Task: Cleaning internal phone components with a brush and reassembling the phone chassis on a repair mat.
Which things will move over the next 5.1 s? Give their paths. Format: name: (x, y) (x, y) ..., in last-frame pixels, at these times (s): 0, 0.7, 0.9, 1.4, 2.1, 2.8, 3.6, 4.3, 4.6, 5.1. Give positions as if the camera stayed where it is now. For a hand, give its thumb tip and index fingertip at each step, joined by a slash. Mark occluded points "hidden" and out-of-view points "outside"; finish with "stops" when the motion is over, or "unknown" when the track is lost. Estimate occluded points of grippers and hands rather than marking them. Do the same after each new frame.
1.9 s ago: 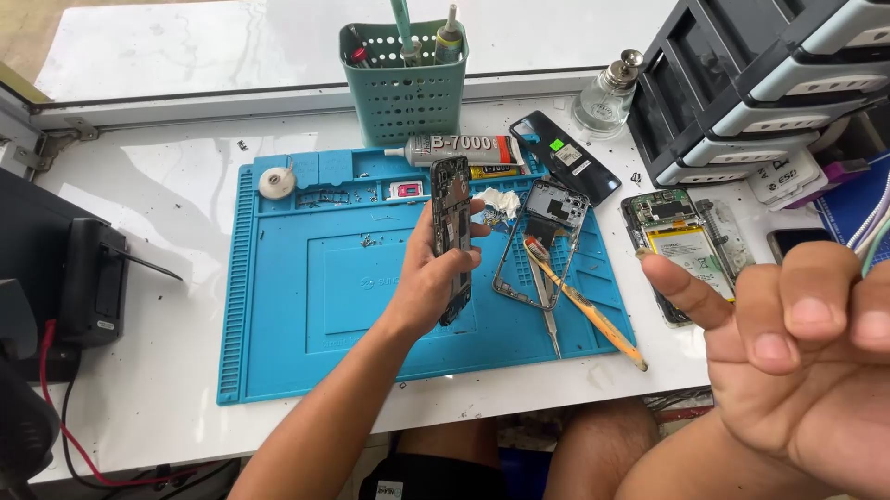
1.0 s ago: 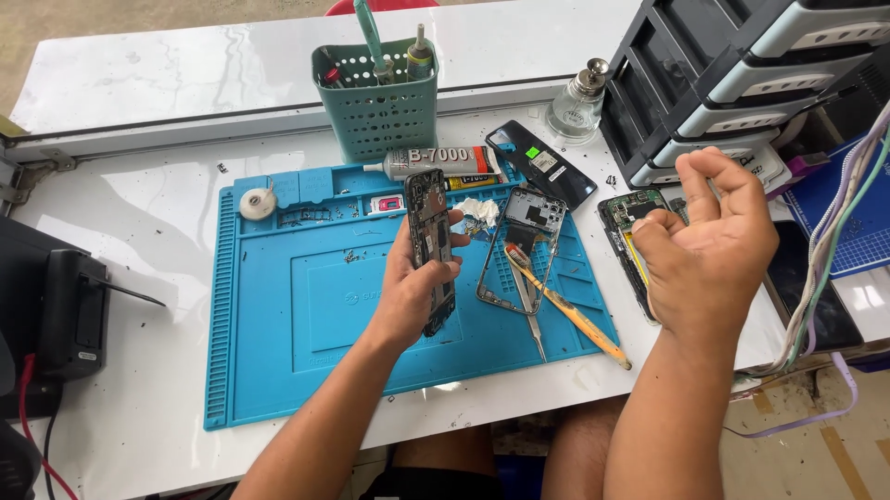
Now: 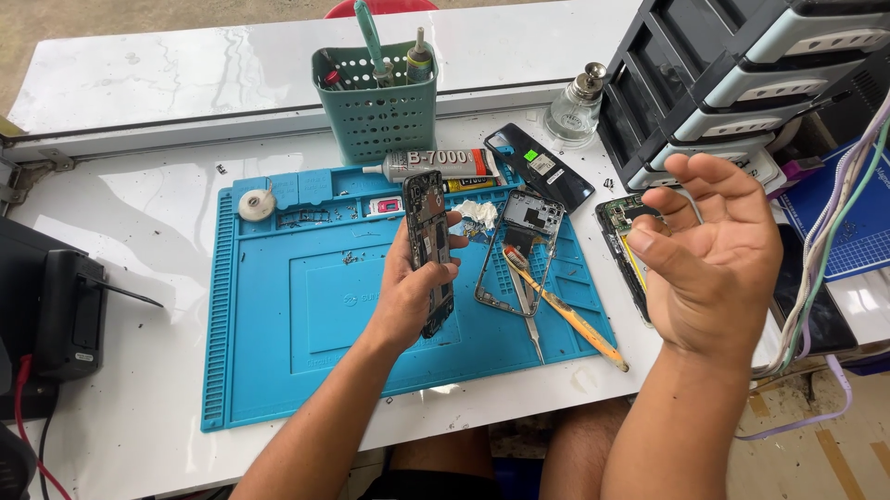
right hand: (635, 237)/(697, 169) (649, 246)/(742, 137) (673, 270)/(762, 140) (688, 293)/(768, 149) (667, 287)/(738, 157) (651, 291)/(699, 195) (646, 298)/(695, 193) (657, 296)/(716, 181) (662, 294)/(712, 183) (670, 259)/(713, 183)

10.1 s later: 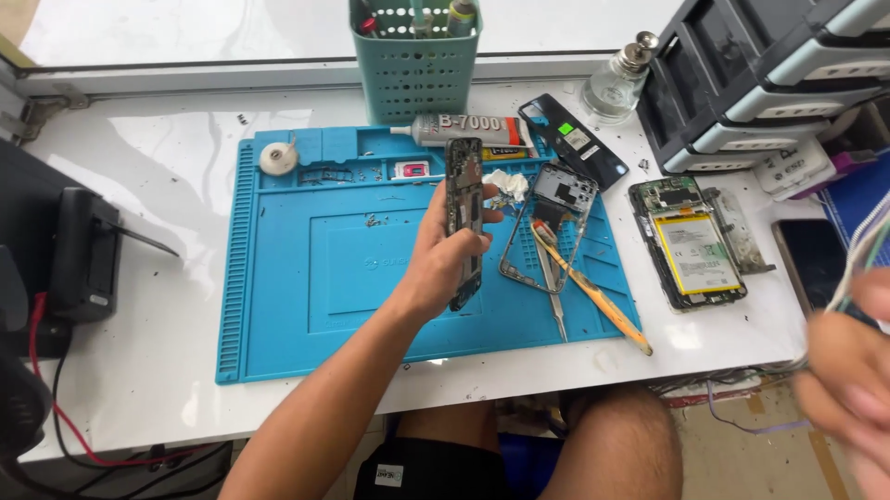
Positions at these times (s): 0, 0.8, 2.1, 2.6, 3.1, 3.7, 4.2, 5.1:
metal tweezers: (552, 292) (559, 292) (589, 263) (559, 281) (553, 282) (534, 292) (534, 290) (527, 288)
left hand: (482, 239)/(483, 173) (477, 230)/(484, 180) (447, 186)/(480, 174) (453, 192)/(489, 172) (453, 192)/(491, 173) (456, 197)/(508, 206) (447, 195)/(497, 207) (442, 196)/(487, 185)
right hand: outside/(869, 296) (563, 317)/(563, 292) (517, 232)/(542, 212) (490, 240)/(499, 230) (486, 239)/(496, 230) (479, 245)/(492, 237) (476, 247)/(488, 237) (471, 247)/(485, 235)

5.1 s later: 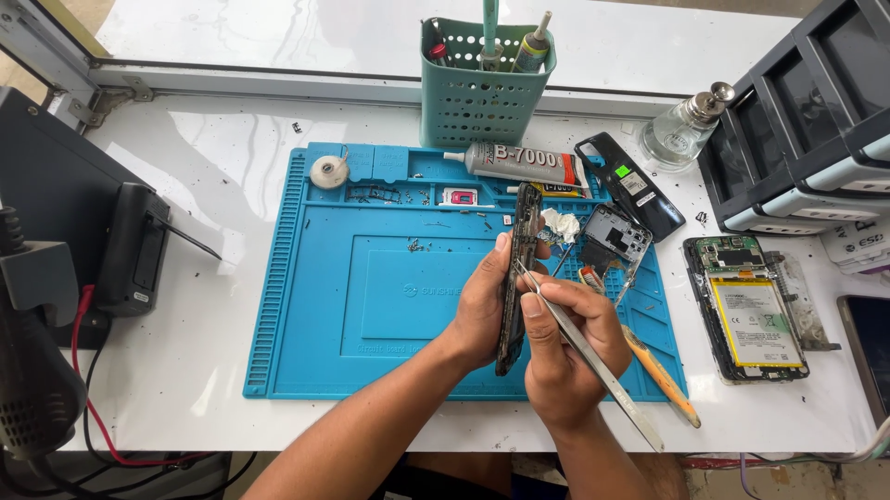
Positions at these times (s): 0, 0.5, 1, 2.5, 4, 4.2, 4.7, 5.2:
left hand: (500, 237)/(546, 230) (499, 235)/(547, 250) (507, 244)/(551, 237) (507, 241)/(546, 257) (505, 239)/(547, 234) (505, 240)/(545, 249) (503, 241)/(544, 229) (501, 241)/(536, 245)

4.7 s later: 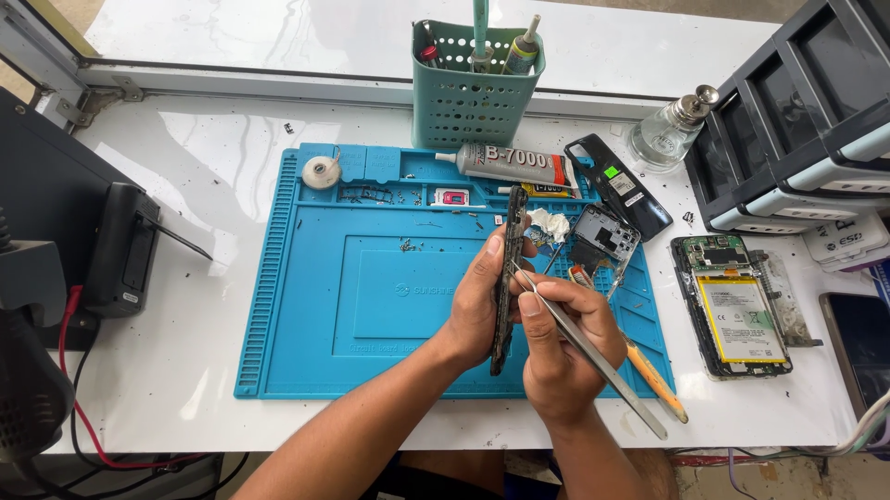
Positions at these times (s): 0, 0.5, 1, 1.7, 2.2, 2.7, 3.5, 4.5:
metal tweezers: (590, 350) (572, 357) (579, 344) (698, 302) (670, 300) (651, 297) stops
orange toothbrush: (634, 353) (634, 353) (634, 353) (634, 353) (634, 353) (642, 343) (640, 312) (588, 282)
left hand: (495, 239)/(535, 228) (493, 240)/(528, 244) (499, 240)/(529, 246) (489, 235)/(512, 216) (524, 261)/(519, 217) (487, 231)/(513, 216) (489, 234)/(526, 223) (509, 236)/(531, 247)
right hand: (529, 298)/(541, 288) (519, 299)/(532, 289) (525, 290)/(539, 277) (733, 282)/(698, 295) (672, 320)/(682, 322) (639, 351)/(636, 348) (641, 344)/(621, 309) (590, 313)/(588, 266)

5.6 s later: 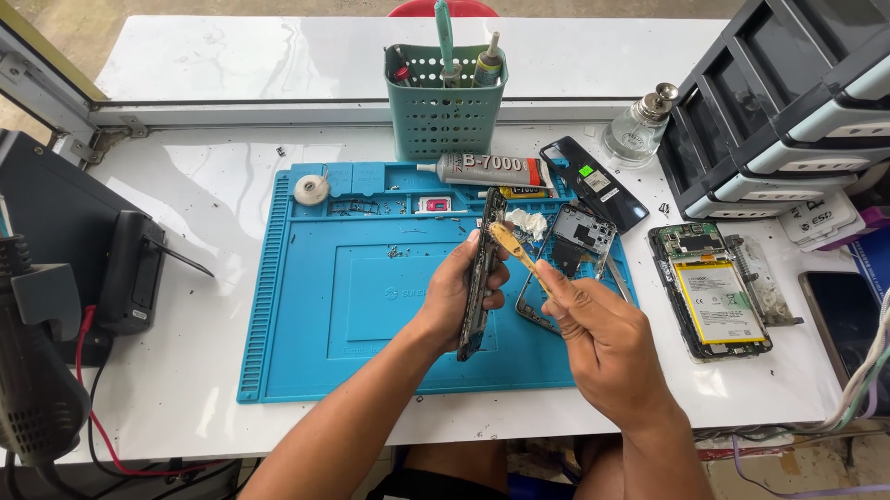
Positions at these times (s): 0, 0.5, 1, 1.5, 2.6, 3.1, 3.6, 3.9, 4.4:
orange toothbrush: (542, 276) (522, 302) (535, 278) (536, 281) (534, 281) (536, 286) (519, 305) (519, 302) (546, 276)
left hand: (474, 232)/(502, 251) (472, 232)/(510, 223) (475, 231)/(516, 226) (483, 241)/(521, 228) (474, 233)/(518, 222) (475, 234)/(516, 221) (469, 230)/(508, 218) (466, 228)/(508, 217) (475, 232)/(501, 233)
right hand: (554, 308)/(542, 267) (550, 328)/(516, 291) (548, 311)/(535, 268) (552, 306)/(531, 269) (542, 309)/(526, 271) (546, 312)/(534, 271) (533, 331)/(512, 293) (533, 330)/(509, 292) (557, 306)/(550, 263)

